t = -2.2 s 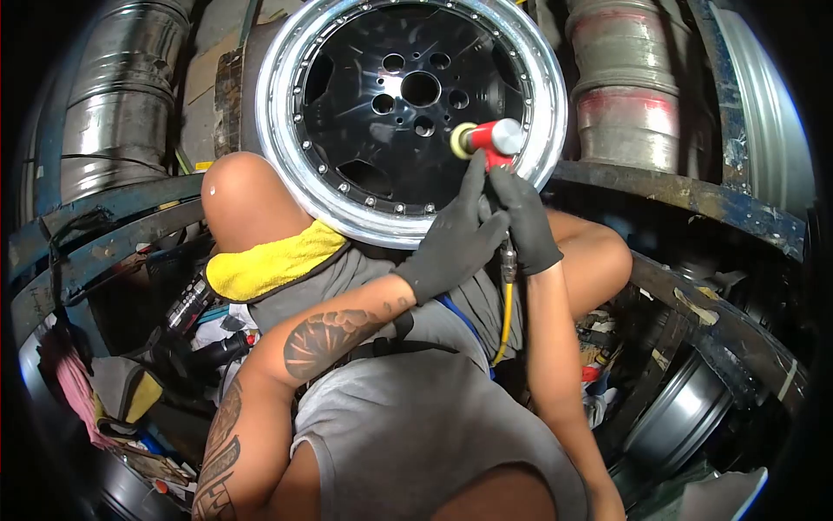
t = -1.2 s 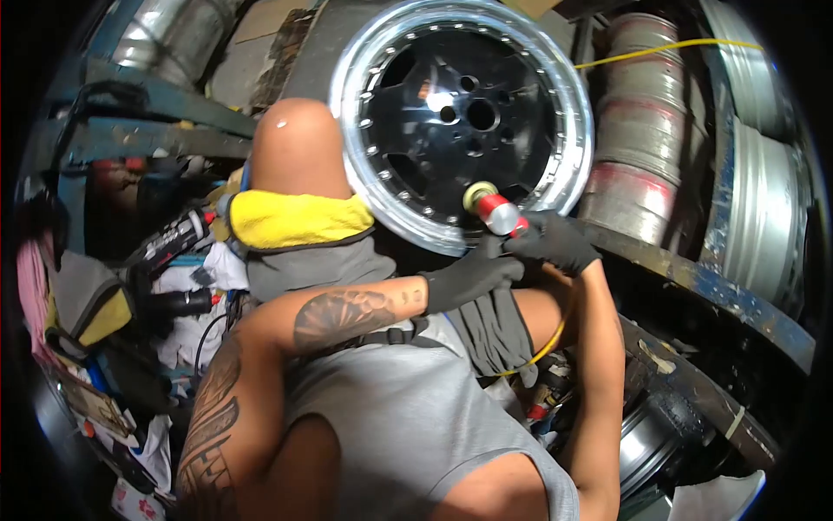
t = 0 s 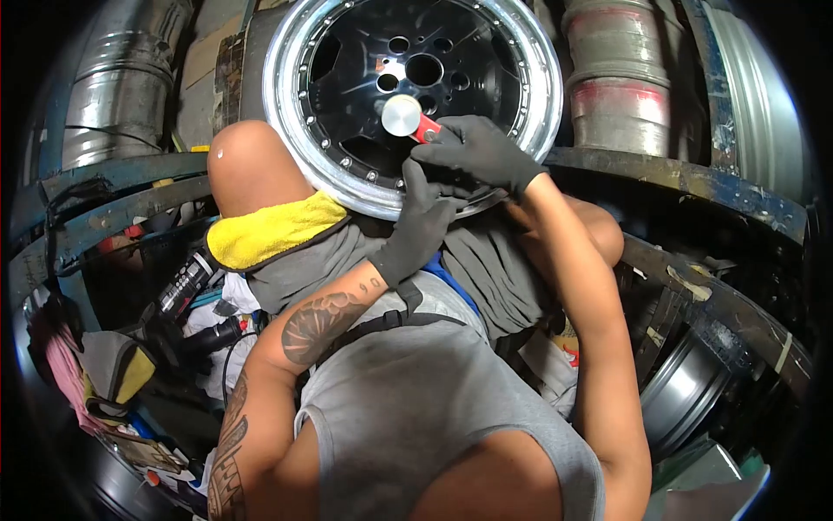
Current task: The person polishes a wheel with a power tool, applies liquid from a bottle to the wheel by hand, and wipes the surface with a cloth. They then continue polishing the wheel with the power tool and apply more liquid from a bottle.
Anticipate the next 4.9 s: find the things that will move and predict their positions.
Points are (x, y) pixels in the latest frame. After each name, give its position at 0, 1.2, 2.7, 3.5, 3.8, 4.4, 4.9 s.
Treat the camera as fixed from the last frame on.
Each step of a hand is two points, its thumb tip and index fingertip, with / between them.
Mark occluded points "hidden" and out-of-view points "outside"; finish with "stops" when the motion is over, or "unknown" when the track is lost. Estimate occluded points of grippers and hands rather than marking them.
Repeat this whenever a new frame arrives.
red pneumatic polisher: (409, 120) (389, 124) (464, 93) (521, 133) (512, 140) (555, 256) (620, 100)
yellow polishing pad: hidden (413, 118) (480, 105) (509, 133) (491, 131) (438, 234) (455, 253)
left hand: (450, 206)/(438, 162) (445, 207)/(451, 192) (471, 173)/(467, 133) (483, 243)/(504, 213) (508, 230)/(500, 173) (429, 194)/(435, 247) (451, 258)/(458, 252)
right hand: (422, 156)/(439, 151) (407, 165)/(401, 164) (455, 120)/(447, 136) (514, 155)/(495, 171) (514, 171)/(488, 171) (527, 303)/(506, 236) (632, 120)/(583, 95)

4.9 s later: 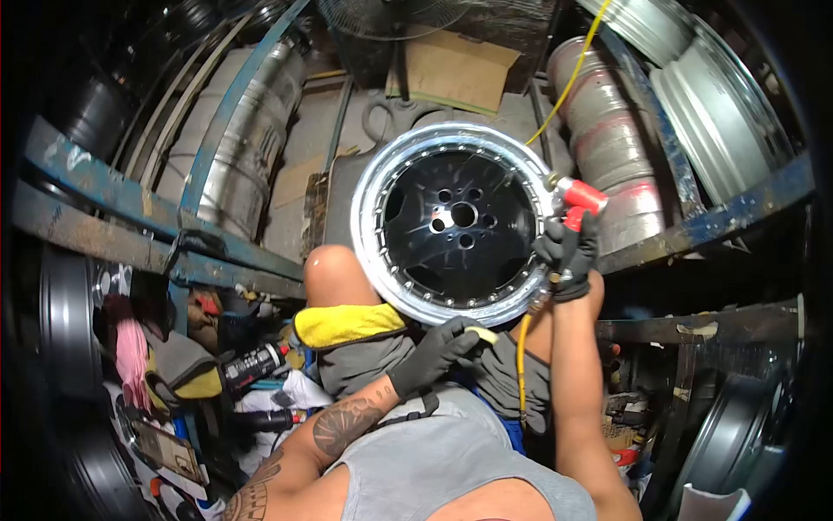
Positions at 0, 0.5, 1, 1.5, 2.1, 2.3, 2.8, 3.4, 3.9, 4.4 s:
red pneumatic polisher: (579, 201) (585, 230) (630, 273) (614, 252) (600, 250) (595, 250) (581, 275) (569, 283) (557, 271) (536, 267)
yellow polishing pad: (482, 335) (514, 332) (521, 380) (536, 393) (520, 400) (524, 394) (530, 412) (467, 366) (277, 358) (262, 334)
left hand: (477, 335)/(485, 337) (510, 319)/(528, 317) (521, 352)/(516, 375) (540, 383)/(533, 381) (522, 379)/(507, 386) (528, 378)/(518, 380) (538, 406)/(526, 406) (487, 369)/(492, 364) (269, 355)/(275, 352) (271, 349)/(283, 346)
right hand: (591, 212)/(554, 207) (573, 253)/(559, 229) (619, 312)/(604, 277) (582, 288)/(577, 266) (576, 276)/(553, 260) (562, 271)/(551, 275) (571, 298)/(548, 285) (570, 297)/(545, 285) (557, 282)/(535, 273) (530, 281)/(513, 269)

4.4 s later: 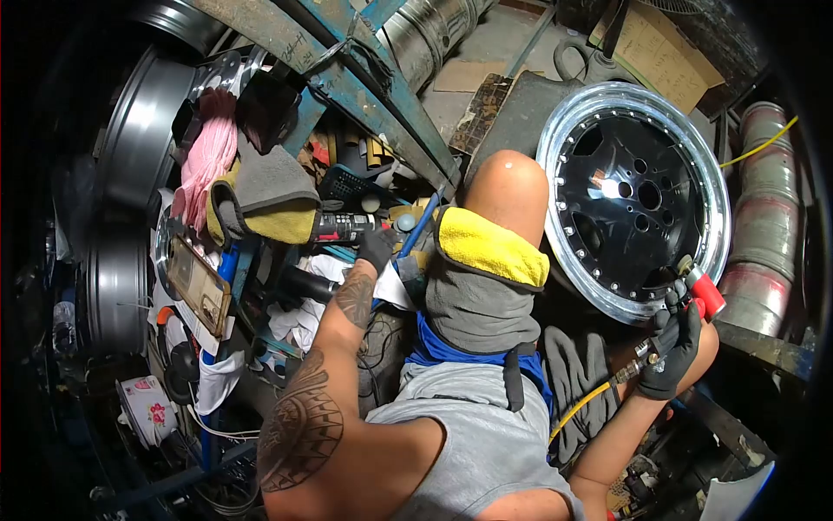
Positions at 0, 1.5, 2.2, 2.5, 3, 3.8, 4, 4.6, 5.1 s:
red pneumatic polisher: (703, 296) (707, 302) (714, 316) (722, 323) (725, 345) (727, 343) (728, 341) (728, 341) (718, 341)
blue polishing pad: hidden hidden hidden hidden (643, 381) (647, 365) (646, 364) (646, 364) (660, 272)
left hand: (371, 222)/(385, 226) (345, 232)/(343, 216) (398, 227)/(398, 212) (642, 354)/(655, 348) (648, 388)/(664, 381) (661, 368)/(663, 362) (660, 366)/(662, 360) (657, 367)/(663, 360) (670, 239)/(675, 259)
right hand: (692, 305)/(682, 282) (694, 312)/(690, 290) (695, 320)/(697, 301) (709, 330)/(703, 305) (715, 346)/(707, 325) (716, 343)/(711, 325) (716, 342)/(713, 325) (717, 341)/(713, 324) (703, 343)/(698, 325)

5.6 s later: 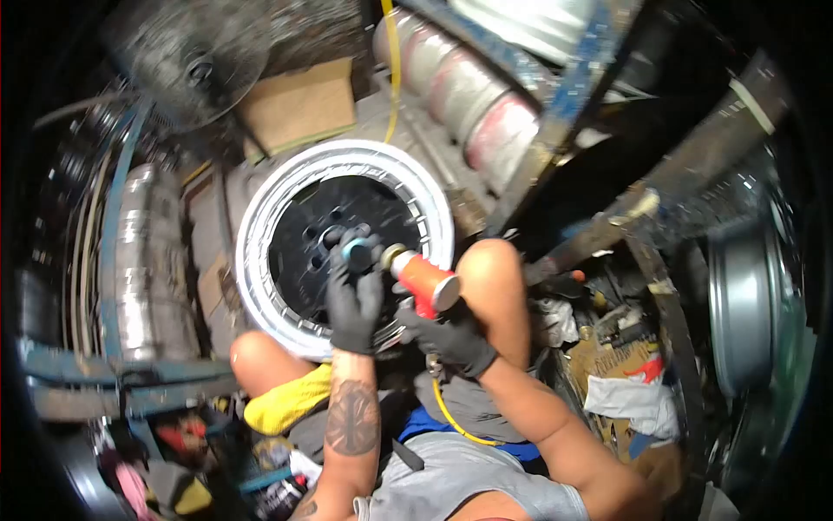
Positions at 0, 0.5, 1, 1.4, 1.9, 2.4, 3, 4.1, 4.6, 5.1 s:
red pneumatic polisher: (424, 281) (411, 292) (407, 294) (401, 296) (381, 304) (384, 311) (392, 303) (383, 305) (397, 287) (401, 289)
blue polishing pad: (357, 254) (369, 255) (368, 262) (365, 263) (366, 266) (360, 273) (362, 270) (355, 274) (368, 256) (368, 259)
left hand: (340, 251)/(351, 234) (345, 252)/(363, 233) (344, 261)/(363, 240) (338, 265)/(359, 242) (369, 274)/(377, 263) (351, 271)/(372, 268) (331, 273)/(353, 254) (355, 271)/(368, 265) (316, 249)/(358, 231) (315, 256)/(353, 237)
right hand: (397, 315)/(399, 306) (392, 332)/(395, 321) (388, 333)/(388, 314) (385, 334)/(385, 312) (373, 335)/(380, 299) (373, 343)/(376, 310) (382, 337)/(386, 305) (373, 334)/(382, 311) (382, 318)/(389, 304) (384, 321)/(391, 312)

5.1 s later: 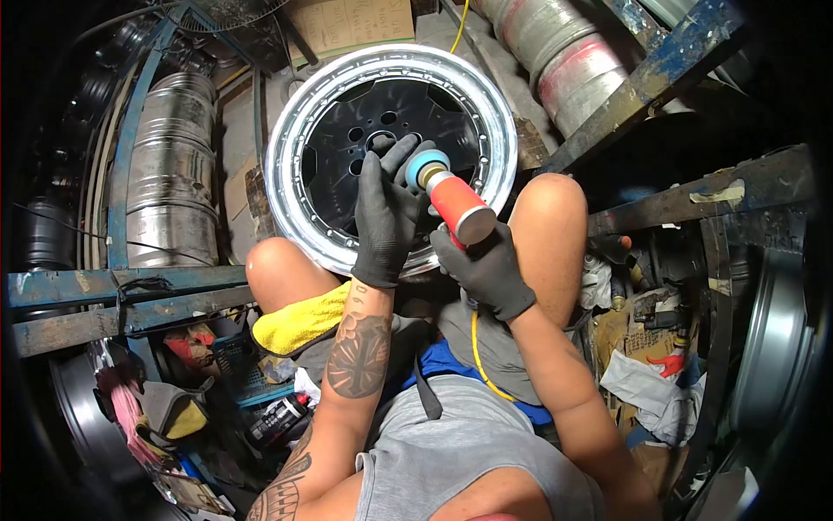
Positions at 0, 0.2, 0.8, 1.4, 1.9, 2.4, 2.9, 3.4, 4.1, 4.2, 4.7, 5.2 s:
red pneumatic polisher: (459, 208) (467, 206) (616, 355) (511, 391) (508, 388) (502, 382) (511, 384) (516, 383) (505, 366) stops
blue polishing pad: (427, 167) (428, 169) (544, 324) (476, 381) (472, 378) (470, 365) (480, 366) (485, 362) (472, 354) stops
plain black bottle with red cap: hidden hidden hidden hidden hidden hidden hidden (296, 435) (291, 441) (279, 443) (185, 290) (274, 126)
gray cloth: (484, 352) (484, 352) (484, 352) (469, 278) (482, 312) stops
left hand: (362, 155)/(410, 140) (358, 163)/(399, 145) (534, 330)/(528, 314) (570, 254)/(567, 244) (419, 310)/(410, 276) (413, 229)/(371, 197) (371, 365)/(375, 331) (305, 432)/(309, 435) (289, 431)/(283, 440) (299, 433)/(278, 448) (210, 290)/(218, 249) (238, 111)/(272, 99)
right hand: (434, 242)/(443, 232) (440, 242)/(441, 221) (597, 391)/(569, 356) (503, 422)/(503, 395) (505, 420)/(512, 388) (490, 414)/(514, 393) (505, 412)/(521, 395) (532, 400)/(538, 380) (486, 382)/(485, 353) (480, 374)/(478, 343) (337, 308)/(320, 274) (303, 168)/(317, 147)

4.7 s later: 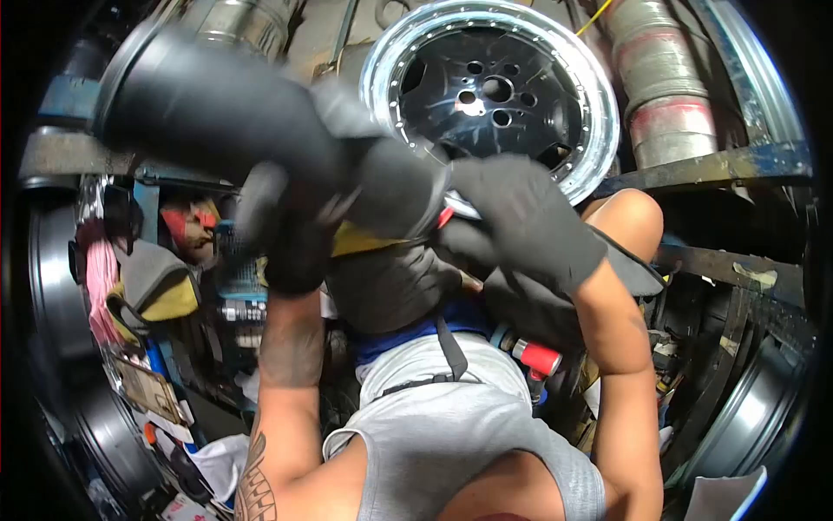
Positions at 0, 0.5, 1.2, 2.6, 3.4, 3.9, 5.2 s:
plain black bottle with red cap: (260, 130) (413, 21) outside outside (322, 202) (337, 213) (368, 96)
labelled black bottle with red cap: (243, 310) (243, 310) (243, 310) (243, 310) (243, 310) (256, 313) (272, 277)
left hand: (305, 139)/(323, 103) outside outside outside (274, 297)/(273, 240) (273, 320)/(272, 317) (440, 239)/(429, 224)
right hand: (452, 220)/(453, 176) (451, 69)/(475, 58) (474, 49)/(459, 42) (471, 55)/(450, 35) (425, 121)/(418, 125) (431, 123)/(425, 127) (479, 61)/(470, 68)

